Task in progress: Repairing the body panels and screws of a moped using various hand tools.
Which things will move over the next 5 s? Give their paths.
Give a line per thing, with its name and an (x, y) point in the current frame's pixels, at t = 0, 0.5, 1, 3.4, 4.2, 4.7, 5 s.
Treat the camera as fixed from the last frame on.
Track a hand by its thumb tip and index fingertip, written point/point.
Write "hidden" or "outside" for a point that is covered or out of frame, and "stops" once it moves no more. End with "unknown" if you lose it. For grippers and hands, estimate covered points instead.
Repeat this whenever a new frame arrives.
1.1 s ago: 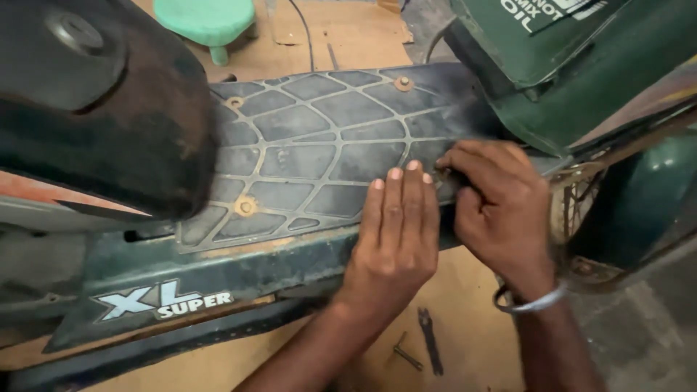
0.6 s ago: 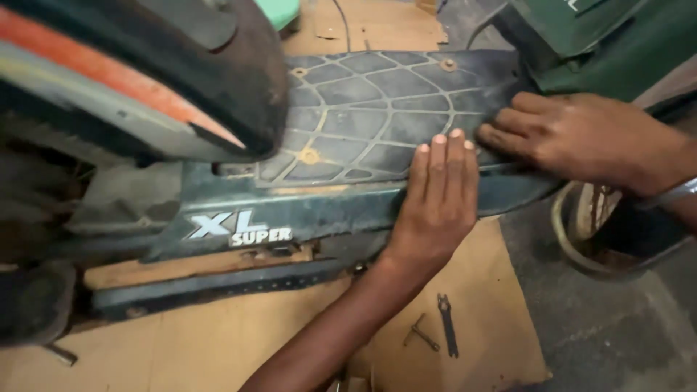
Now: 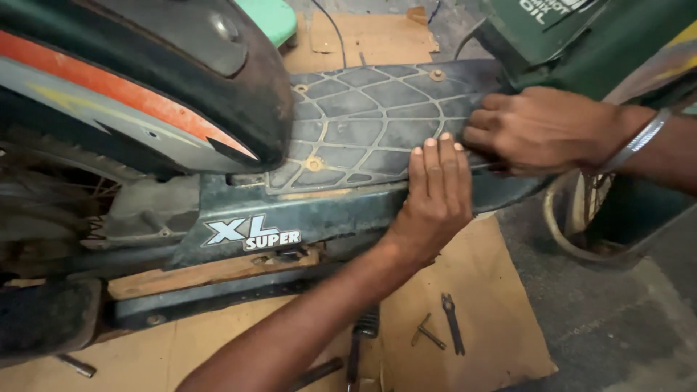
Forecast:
left hand: (457, 177)/(452, 141) (422, 244)/(428, 166) (456, 207)/(458, 162) (427, 138)/(408, 130) outside stops
right hand: (503, 163)/(464, 135) (498, 169)/(501, 146) (512, 157)/(484, 138) (477, 272)/(487, 274) (511, 295)/(509, 295) (529, 293)/(525, 296) (535, 289)/(536, 296)

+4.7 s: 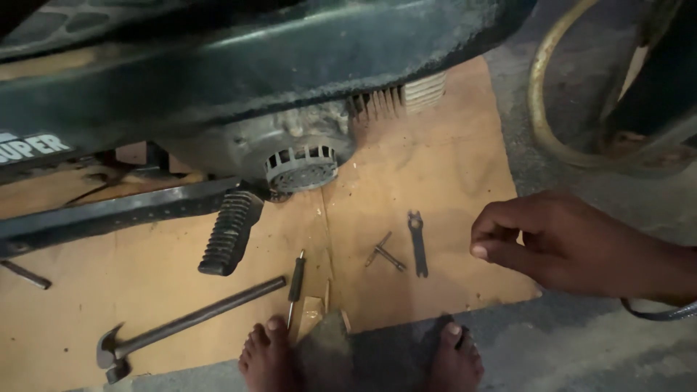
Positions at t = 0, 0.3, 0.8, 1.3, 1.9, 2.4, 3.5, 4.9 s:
small rusty screw: hidden hidden hidden hidden (203, 160) (104, 157) outside outside
small rusty screw: hidden hidden hidden hidden hidden (154, 142) hidden outside
left hand: (284, 335)/(275, 323) (280, 333)/(275, 320) (285, 325)/(277, 314) outside (31, 215)/outside outside (7, 161)/outside outside
right hand: (482, 254)/(480, 255) (494, 249)/(496, 256) (483, 172)/(480, 152) outside (310, 137)/(326, 84) (223, 128)/(252, 89) outside outside

